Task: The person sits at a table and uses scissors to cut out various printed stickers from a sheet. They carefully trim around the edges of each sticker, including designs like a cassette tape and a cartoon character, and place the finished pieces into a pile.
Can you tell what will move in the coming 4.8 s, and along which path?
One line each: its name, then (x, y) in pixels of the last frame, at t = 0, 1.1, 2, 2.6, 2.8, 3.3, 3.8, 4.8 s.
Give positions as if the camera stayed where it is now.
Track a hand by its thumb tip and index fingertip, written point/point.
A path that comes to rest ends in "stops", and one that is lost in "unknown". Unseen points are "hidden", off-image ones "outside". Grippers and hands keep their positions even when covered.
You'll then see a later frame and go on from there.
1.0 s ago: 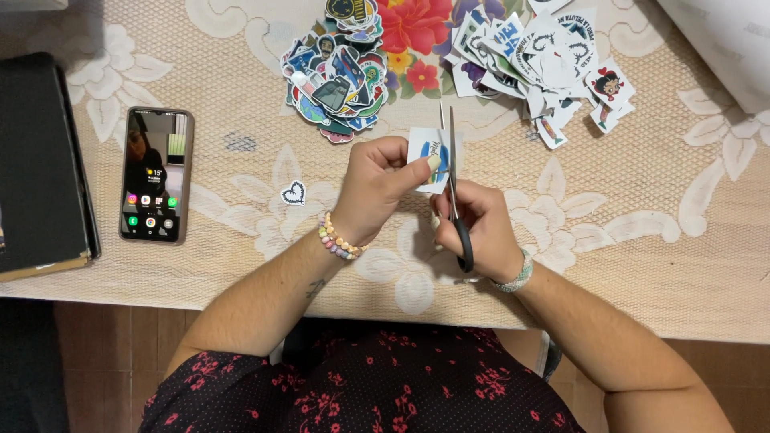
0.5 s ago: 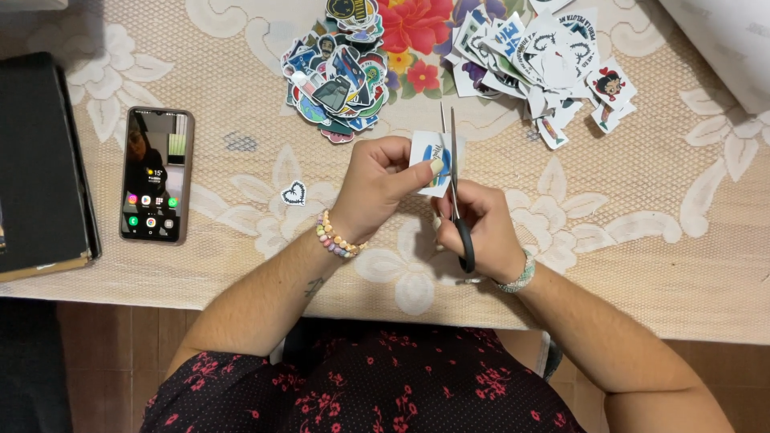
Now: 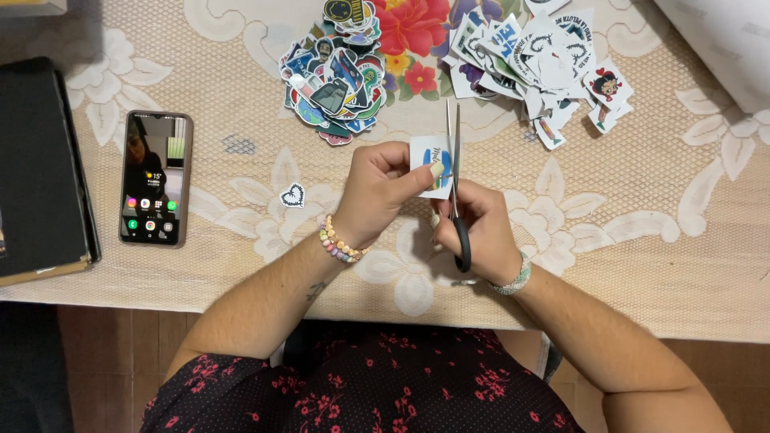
black-handled scissors: (455, 191) (456, 193) (455, 183) (456, 184) (458, 184) (459, 186) (456, 188) (474, 170)
white sticker with blue oval design: (431, 166) (433, 170) (436, 165) (434, 165) (437, 165) (435, 167) (432, 170) (450, 153)
left hand: (446, 166)/(435, 176) (442, 175)/(428, 181) (441, 165)/(443, 167) (441, 165)/(441, 166) (443, 168)/(443, 168) (436, 170)/(434, 165) (432, 175)/(430, 170) (428, 180)/(422, 184)
right hand: (431, 218)/(441, 221) (436, 220)/(446, 220) (432, 206)/(441, 209) (433, 210)/(442, 213) (434, 207)/(445, 209) (441, 214)/(449, 214) (440, 218)/(447, 216) (452, 203)/(457, 201)

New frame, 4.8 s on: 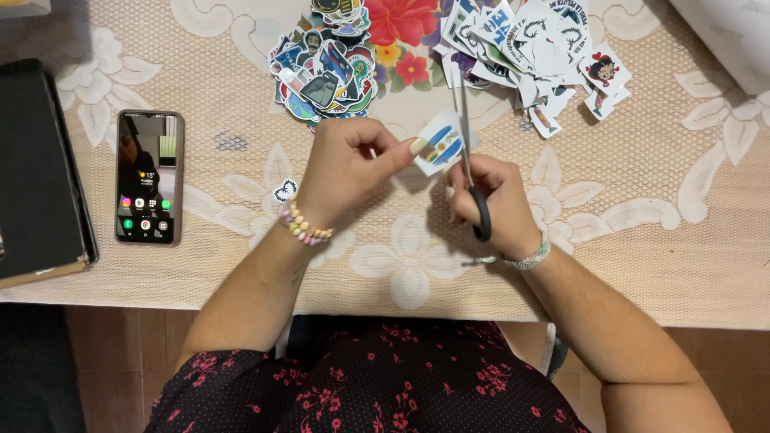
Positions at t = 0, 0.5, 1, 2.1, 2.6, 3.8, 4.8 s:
black-handled scissors: (467, 160) (488, 149) (481, 160) (476, 167) (475, 164) (474, 163) (487, 157)
white sticker with blue oval design: (440, 143) (465, 128) (458, 137) (450, 141) (445, 135) (444, 137) (466, 111)
left hand: (419, 171)/(414, 176) (432, 99)/(421, 48) (467, 130)/(459, 137) (459, 143)/(451, 137) (449, 139)/(444, 128) (456, 145)/(454, 134) (472, 122)/(431, 163)
right hand: (445, 194)/(450, 192) (462, 186)/(473, 190) (452, 191)/(464, 193) (448, 195)/(461, 195) (451, 201)/(462, 201) (458, 202)/(465, 199) (468, 195)/(471, 196)

